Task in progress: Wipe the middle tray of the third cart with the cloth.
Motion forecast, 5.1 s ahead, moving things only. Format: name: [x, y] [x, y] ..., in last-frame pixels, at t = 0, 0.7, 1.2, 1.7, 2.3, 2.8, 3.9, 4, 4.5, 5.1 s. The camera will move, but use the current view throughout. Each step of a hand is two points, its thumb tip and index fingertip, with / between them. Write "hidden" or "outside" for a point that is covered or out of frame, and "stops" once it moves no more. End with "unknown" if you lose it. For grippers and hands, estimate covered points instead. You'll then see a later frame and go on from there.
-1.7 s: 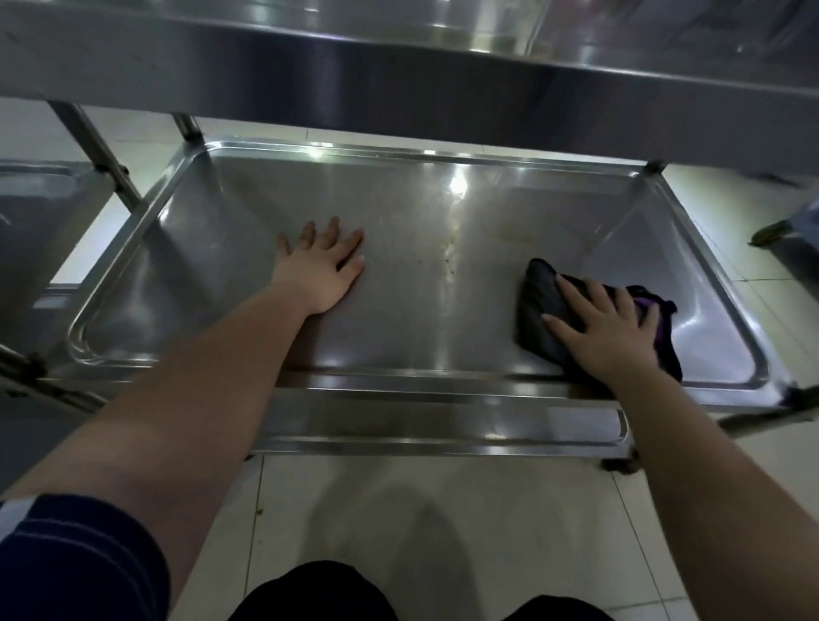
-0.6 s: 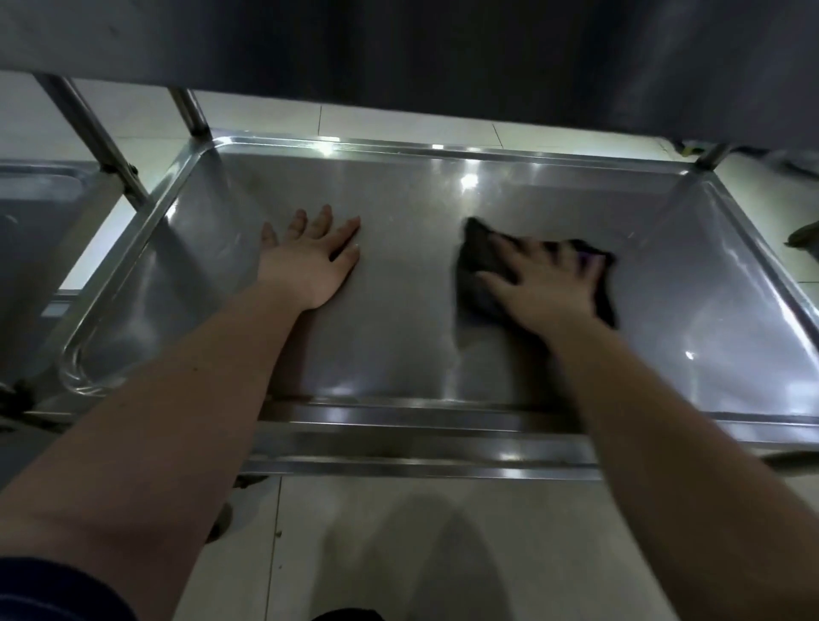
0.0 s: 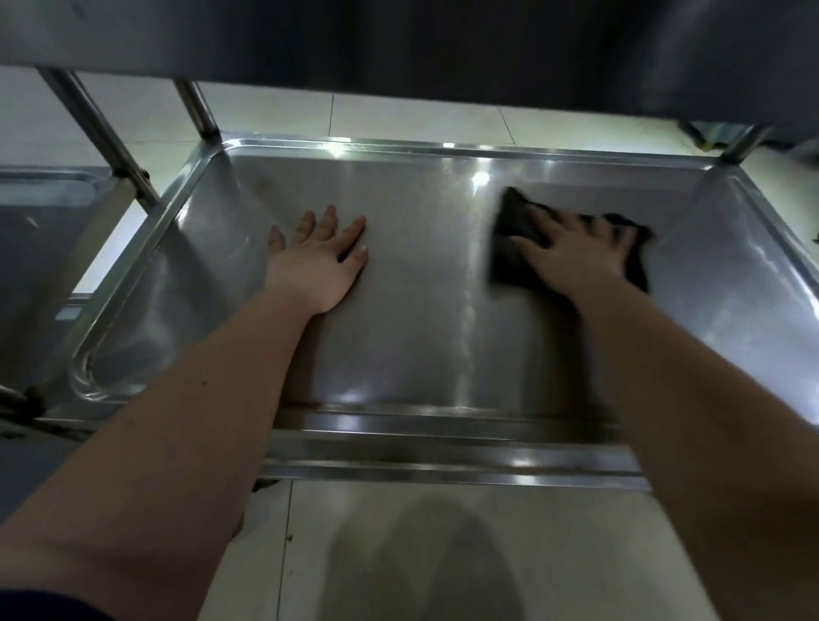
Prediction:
dark gray and purple cloth: [567, 246] [674, 315] [532, 351] [692, 368] [685, 385] [618, 309] [760, 326] [701, 297] [766, 284] [749, 269]
left hand: [363, 248]/[359, 215] [368, 249]/[365, 218] [362, 253]/[360, 222] [585, 289]/[589, 258] [549, 267]/[546, 239] [528, 259]/[522, 228] [533, 263]/[527, 231] [528, 261]/[522, 229] stops
right hand: [529, 242]/[553, 211] [610, 288]/[643, 260] [494, 350]/[504, 291] [633, 361]/[640, 306] [626, 390]/[626, 327] [576, 312]/[583, 268] [692, 302]/[714, 269] [617, 285]/[632, 250] [703, 262]/[723, 236] [693, 251]/[707, 226]

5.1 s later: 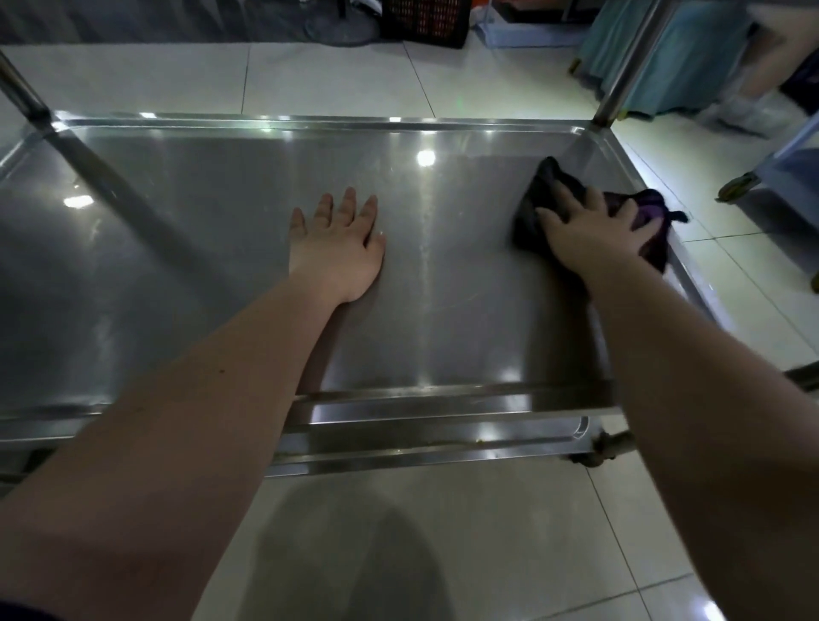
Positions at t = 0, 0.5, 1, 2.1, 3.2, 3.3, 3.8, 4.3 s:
dark gray and purple cloth: [592, 223] [652, 303] [611, 317] [358, 200] [286, 331] [305, 335] [166, 308] [168, 289]
left hand: [376, 229]/[368, 193] [369, 231]/[362, 197] [368, 232]/[361, 198] [220, 250]/[222, 212] [202, 225]/[208, 183] [245, 242]/[253, 196] [233, 303]/[224, 242] [230, 282]/[214, 232]
right hand: [539, 208]/[558, 184] [589, 294]/[603, 255] [559, 315]/[572, 269] [295, 207]/[315, 175] [253, 299]/[262, 243] [327, 253]/[337, 211] [335, 285]/[349, 246] [314, 251]/[324, 213]

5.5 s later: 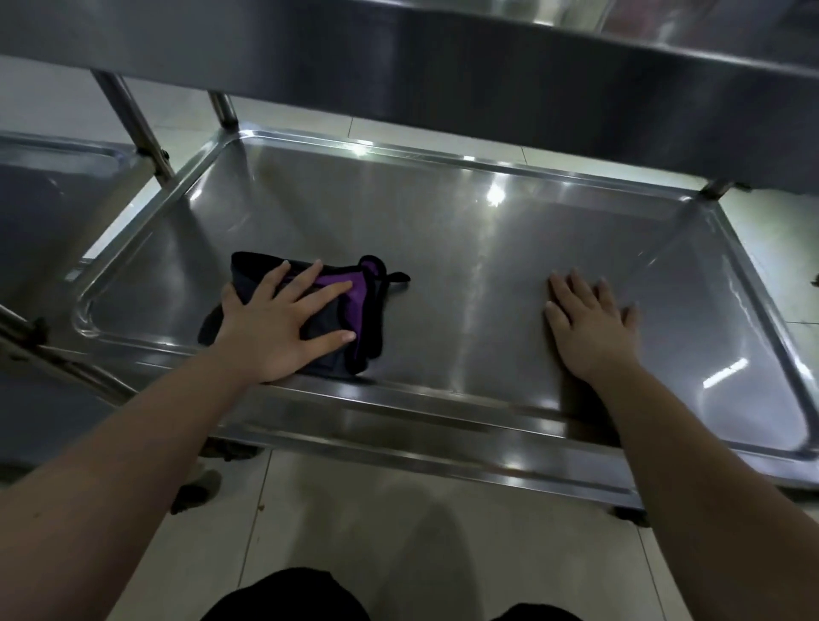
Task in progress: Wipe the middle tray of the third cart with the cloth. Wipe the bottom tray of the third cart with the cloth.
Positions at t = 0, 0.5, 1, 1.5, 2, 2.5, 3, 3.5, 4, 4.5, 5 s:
dark gray and purple cloth: [299, 314] [487, 273] [328, 284] [516, 346] [701, 356] [586, 280] [590, 358] [624, 385] [553, 369] [626, 445] [549, 545]
left hand: [351, 330]/[348, 277] [538, 294]/[517, 257] [405, 299]/[374, 262] [489, 294]/[495, 265] [486, 308]/[486, 273] [496, 310]/[492, 276] [501, 314]/[498, 279] [490, 313]/[486, 284] [534, 341]/[526, 298] [567, 430]/[586, 399] [514, 543]/[520, 517]
right hand: [551, 305]/[554, 275] [558, 306]/[563, 273] [548, 304]/[553, 275] [565, 278]/[566, 249] [653, 337]/[667, 302] [536, 275]/[542, 245] [538, 351]/[542, 310] [555, 362]/[573, 322] [563, 343]/[568, 305] [649, 446]/[645, 413] [572, 553]/[568, 526]

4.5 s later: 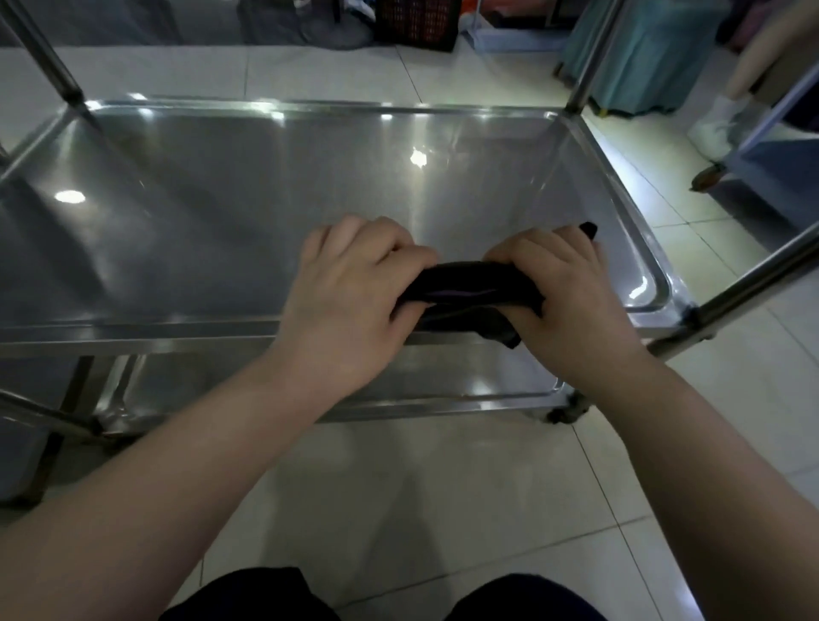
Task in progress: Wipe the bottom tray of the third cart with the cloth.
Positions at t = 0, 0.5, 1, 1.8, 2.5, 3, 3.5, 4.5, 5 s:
dark gray and purple cloth: [471, 294] [460, 427] [458, 412] [452, 365] [462, 344] [440, 301] [503, 299] [455, 342] [466, 334]
left hand: [417, 290]/[428, 259] [428, 433]/[431, 410] [432, 393]/[439, 380] [392, 343]/[388, 318] stops
right hand: [492, 292]/[486, 265] [481, 429]/[476, 408] [471, 401]/[472, 383] [422, 373]/[425, 341] [434, 353]/[438, 325] [406, 305]/[414, 280] [470, 298]/[482, 275] [421, 348]/[430, 320] [435, 331]/[442, 302]

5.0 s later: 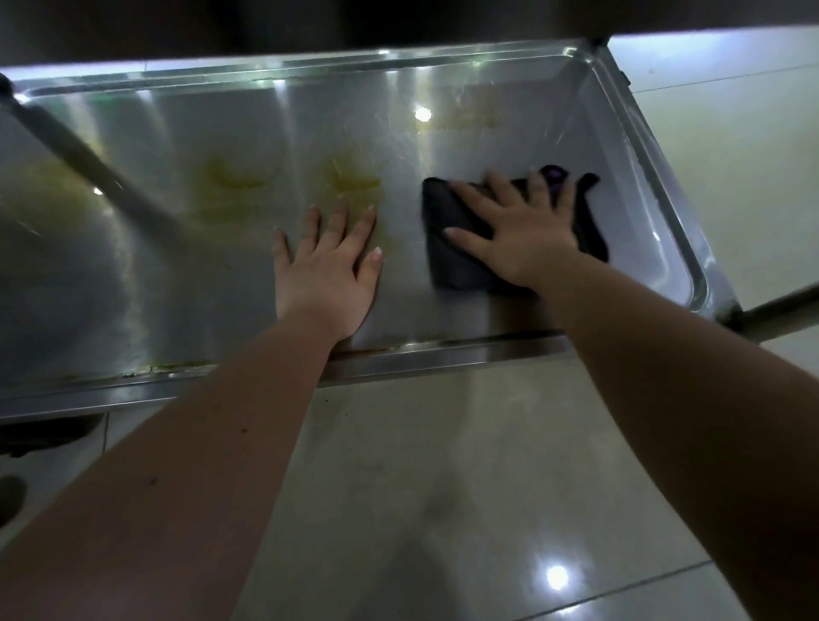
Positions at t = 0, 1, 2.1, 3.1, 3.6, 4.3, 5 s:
dark gray and purple cloth: [512, 233] [570, 275] [499, 286] [382, 188] [375, 286] [408, 287] [386, 300]
left hand: [372, 245]/[366, 203] [373, 250]/[366, 209] [306, 281]/[306, 233] [276, 271]/[268, 224] [274, 272]/[265, 225] [273, 270]/[266, 223] [279, 270]/[278, 228]
right hand: [453, 228]/[464, 178] [487, 271]/[510, 217] [450, 289]/[463, 231] [305, 187]/[327, 146] [307, 285]/[309, 229] [356, 297]/[358, 243] [309, 313]/[325, 251]

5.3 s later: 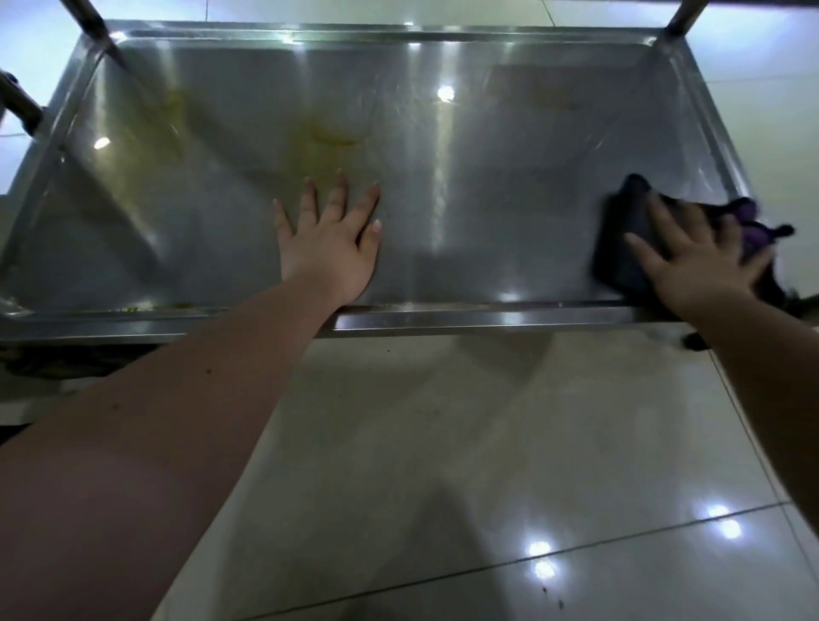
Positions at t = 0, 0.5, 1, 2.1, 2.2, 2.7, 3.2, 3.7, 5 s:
dark gray and purple cloth: [688, 250] [485, 259] [473, 154] [622, 237] [610, 240] [630, 246] [443, 267] [430, 261] [308, 153]
left hand: [374, 218]/[372, 181] [364, 220]/[360, 180] [364, 220]/[359, 178] [375, 220]/[369, 180] [375, 220]/[369, 180] [368, 225]/[365, 188] [368, 180]/[370, 151] [489, 258]/[451, 201] [370, 160]/[334, 115]
right hand: [622, 238]/[649, 201] [412, 264]/[422, 208] [406, 151]/[420, 108] [565, 222]/[587, 183] [530, 225]/[556, 186] [573, 238]/[592, 196] [380, 266]/[385, 219] [511, 237]/[516, 202] [399, 228]/[408, 186]

